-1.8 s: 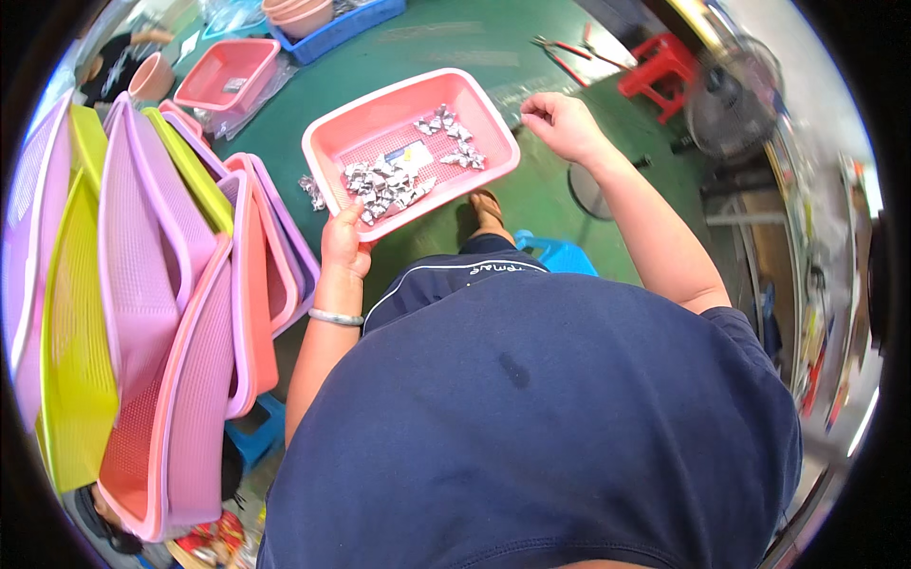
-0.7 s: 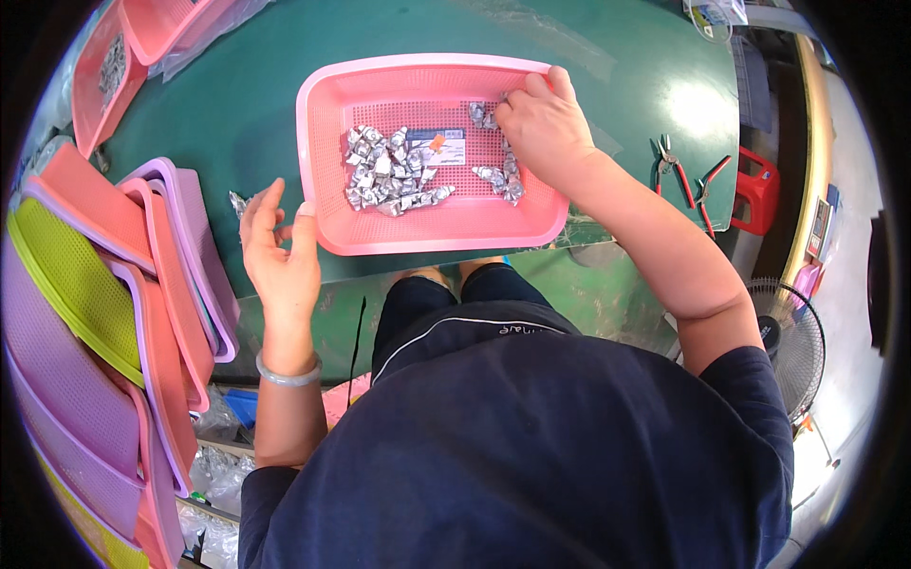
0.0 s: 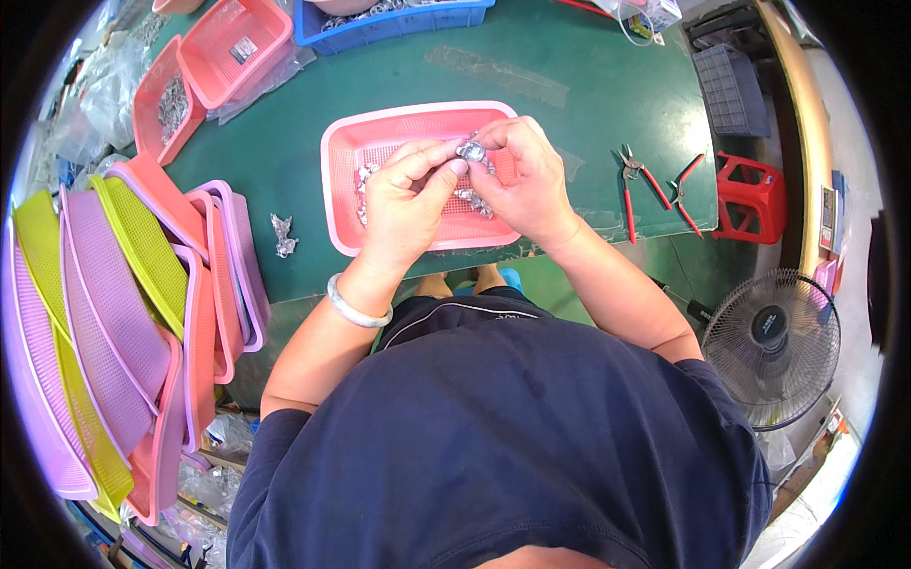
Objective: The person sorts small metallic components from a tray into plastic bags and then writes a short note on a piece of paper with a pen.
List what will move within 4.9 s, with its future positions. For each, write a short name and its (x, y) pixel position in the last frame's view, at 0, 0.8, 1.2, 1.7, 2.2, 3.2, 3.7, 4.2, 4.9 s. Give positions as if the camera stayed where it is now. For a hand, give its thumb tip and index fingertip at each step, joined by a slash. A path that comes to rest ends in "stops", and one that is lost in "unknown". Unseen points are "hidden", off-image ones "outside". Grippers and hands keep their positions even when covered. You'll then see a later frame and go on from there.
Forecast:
clear plastic bag: hidden hidden hidden hidden outside outside (338, 73) (273, 139) (262, 137)
small silver metal part: (471, 149) (326, 195) (359, 207) (386, 188) hidden hidden hidden hidden hidden
left hand: (460, 170)/(461, 144) (309, 185)/(319, 183) (353, 208)/(364, 199) (391, 197)/(390, 177) (450, 155)/(441, 134) (448, 79)/(396, 34) (310, 90)/(345, 121) (242, 175)/(242, 203) (252, 171)/(252, 188)
right hand: (475, 166)/(490, 149) (431, 192)/(411, 163) (422, 224)/(376, 199) (575, 43)/(569, 31) outside outside (369, 173)/(351, 80) (329, 110)/(335, 112) (273, 92)/(289, 119)

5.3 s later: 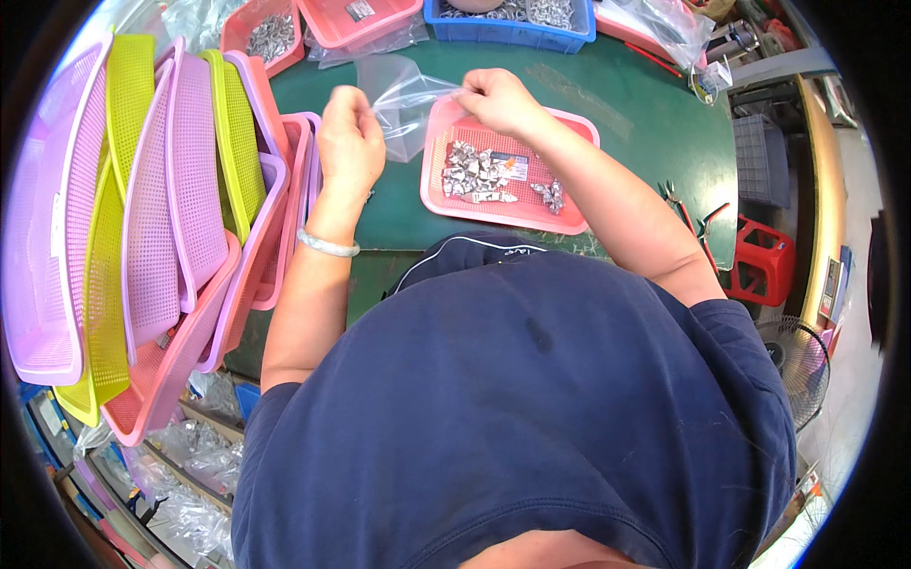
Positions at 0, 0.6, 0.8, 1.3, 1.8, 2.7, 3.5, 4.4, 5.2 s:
clear plastic bag: (401, 102) (400, 131) (403, 133) (401, 129) (405, 121) stops
handful of silver metal parts: (480, 174) (480, 174) (472, 176) (471, 172) (482, 126) (407, 113) (404, 131) stops
left hand: (372, 116)/(371, 107) (374, 140)/(391, 124) (378, 143)/(393, 126) (383, 137)/(395, 125) (398, 132)/(407, 121) (381, 107)/(386, 98) (357, 135)/(358, 122) (376, 198)/(377, 189) (399, 204)/(399, 196)
right hand: (449, 105)/(462, 111) (494, 200)/(450, 180) (484, 195)/(450, 175) (473, 186)/(457, 173) (463, 131)/(465, 123) (392, 53)/(385, 67) (490, 182)/(473, 148) (466, 194)/(453, 157) (456, 193)/(450, 159)

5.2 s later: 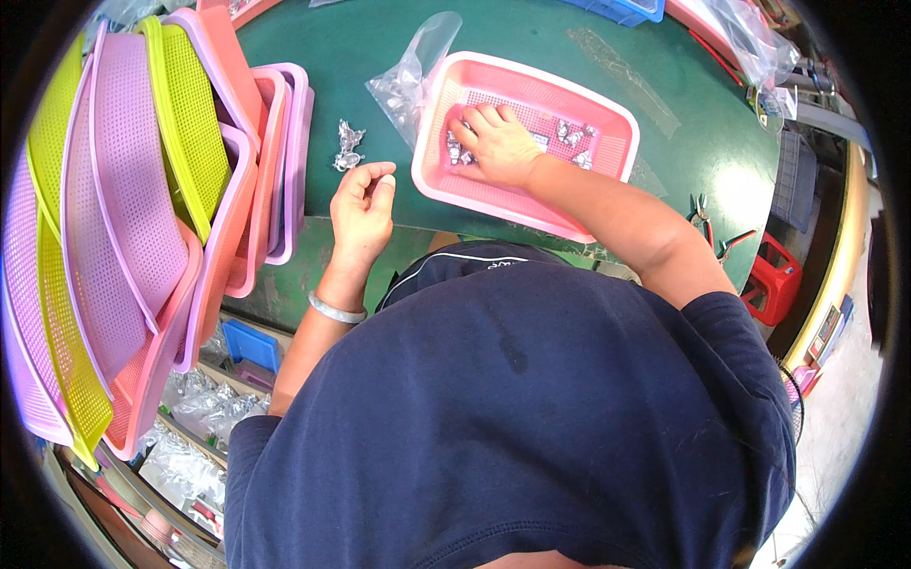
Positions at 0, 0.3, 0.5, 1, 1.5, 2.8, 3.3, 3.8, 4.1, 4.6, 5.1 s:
pink mesh tray: (524, 145) (524, 145) (524, 145) (524, 145) (524, 145) (524, 145) (524, 145) (524, 145) (524, 145) (520, 132) (627, 115)
handful of silver metal parts: (461, 145) (463, 143) (461, 143) (463, 145) (483, 123) (395, 194) (413, 189) (430, 185) (450, 180) (438, 164) (497, 130)
left hand: (388, 178)/(390, 167) (397, 177)/(400, 167) (400, 182)/(404, 174) (410, 181)/(415, 172) (434, 150)/(445, 148) (365, 161)/(400, 154) unknown
right hand: (459, 164)/(456, 124) (458, 164)/(455, 128) (458, 164)/(455, 129) (457, 164)/(446, 138) (463, 129)/(461, 107) (467, 168)/(446, 158) (464, 164)/(453, 160) (458, 162)/(441, 149) (470, 182)/(448, 158) (609, 108)/(608, 91) (664, 110)/(665, 96)

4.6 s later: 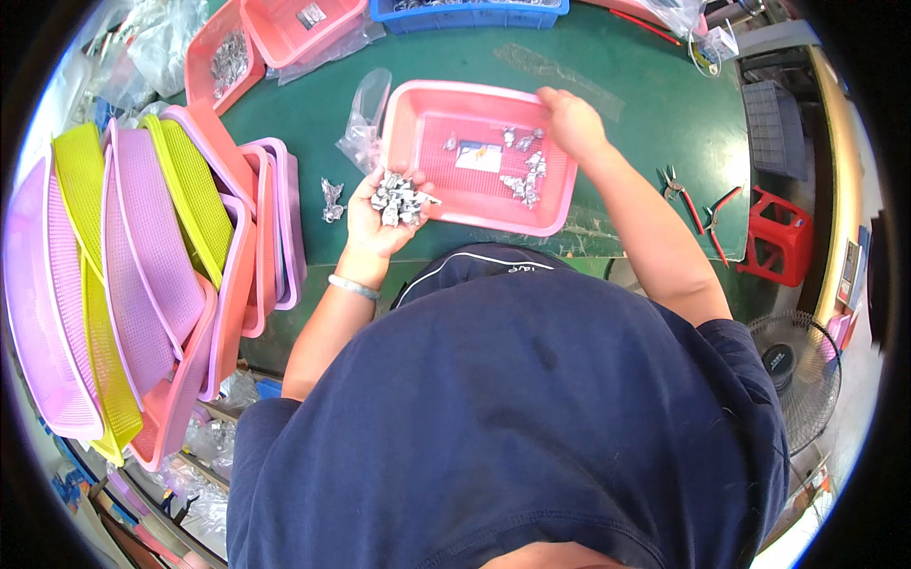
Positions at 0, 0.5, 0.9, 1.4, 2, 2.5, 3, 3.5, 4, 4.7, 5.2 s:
pink mesh tray: (480, 156) (570, 112) stops
clear plastic bag: (364, 125) (364, 125) (364, 125) (382, 142) (408, 155) (411, 170) (412, 166) (413, 166) (402, 162) (406, 149) (403, 152)
handful of silver metal parts: (363, 145) (363, 145) (363, 145) (372, 152) (393, 145) (398, 155) (403, 155) (401, 153) (407, 151) stops
handful of silver metal parts: (400, 199) (454, 161) (473, 154) (465, 154) stops
left hand: (378, 169)/(400, 165) (448, 137)/(453, 136) (481, 156)/(479, 136) (351, 150)/(353, 152) (379, 124)/(373, 133) (384, 125)/(378, 131) (393, 135)/(386, 144) (382, 119)/(361, 116) (390, 136)/(387, 114) (391, 132)/(379, 114) (382, 131)/(374, 125)
right hand: (552, 110)/(547, 95) (604, 95)/(602, 81) (554, 102)/(548, 90) (499, 172)/(488, 165) (520, 172)/(514, 157) (519, 171)/(513, 156) (468, 204)/(472, 184) (497, 180)/(497, 165) (500, 171)/(500, 157) (506, 174)/(512, 165) (507, 182)/(517, 173)

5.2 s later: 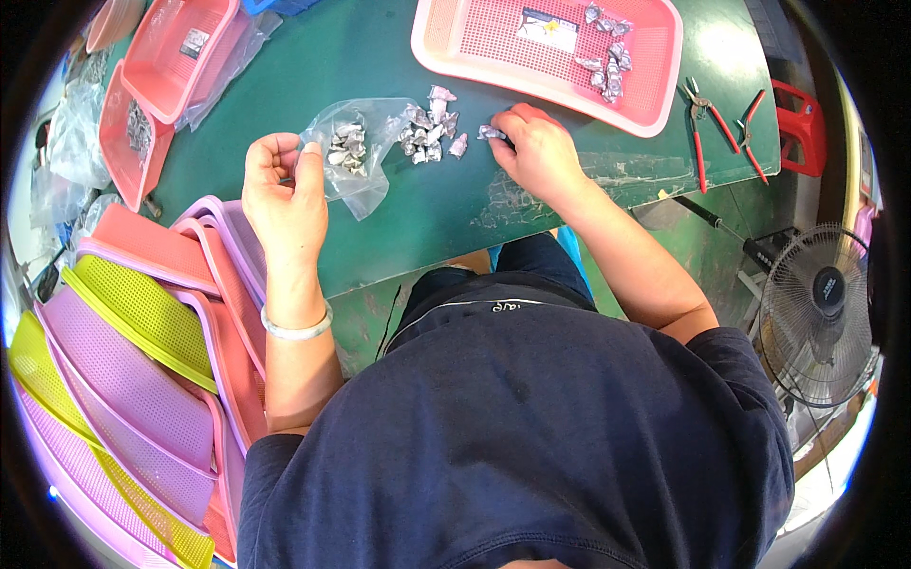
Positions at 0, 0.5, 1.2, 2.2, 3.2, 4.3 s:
clear plastic bag: (353, 151) (346, 156) (357, 154) (378, 167) (371, 150) (340, 131)
handful of silver metal parts: (347, 148) (341, 152) (341, 155) hidden (348, 167) (342, 151)
handful of silver metal parts: (428, 128) (421, 136) (422, 135) (395, 140) (358, 162) (349, 156)
left hand: (309, 146)/(297, 142) (297, 157)/(292, 158) (312, 162)/(305, 157) (344, 163)/(333, 146) (306, 165)/(288, 145) (271, 130)/(251, 112)
right hand: (495, 144)/(503, 129) (433, 171)/(410, 105) (423, 155)/(411, 137) (372, 105)/(362, 116) (471, 141)/(458, 117) (617, 101)/(629, 80)

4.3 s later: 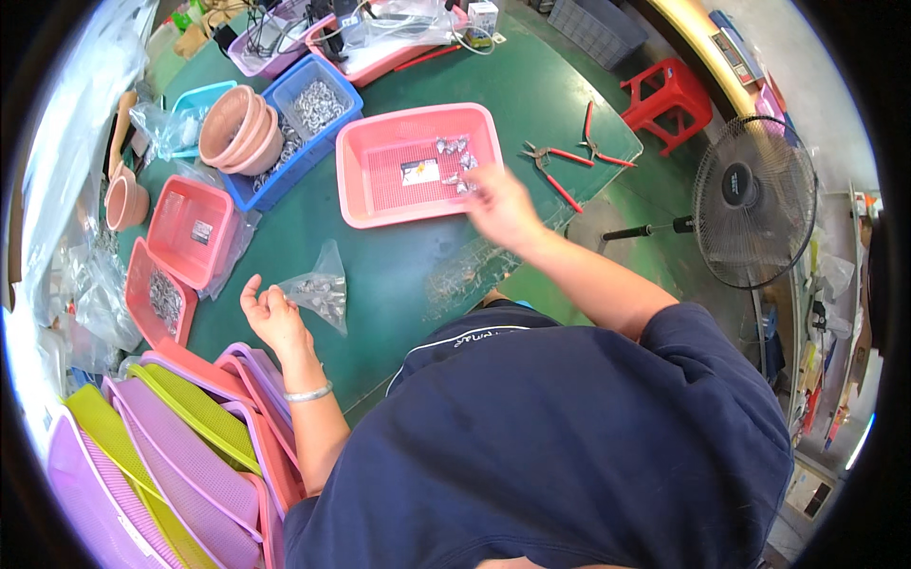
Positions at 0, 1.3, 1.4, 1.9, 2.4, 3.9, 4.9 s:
clear plastic bag: hidden hidden hidden hidden (358, 60) (368, 102) (408, 251)
left hand: (275, 287)/(260, 277) (471, 191)/(444, 138) (481, 188)/(459, 131) (481, 173)/(483, 152) (483, 180)/(485, 159) (354, 106)/(374, 104) (419, 271)/(426, 242)
right hand: (465, 196)/(465, 178) (505, 112)/(497, 110) (510, 120)/(502, 118) (491, 80)/(485, 77) (371, 75)/(367, 75) (441, 113)/(430, 104) (423, 269)/(448, 251)

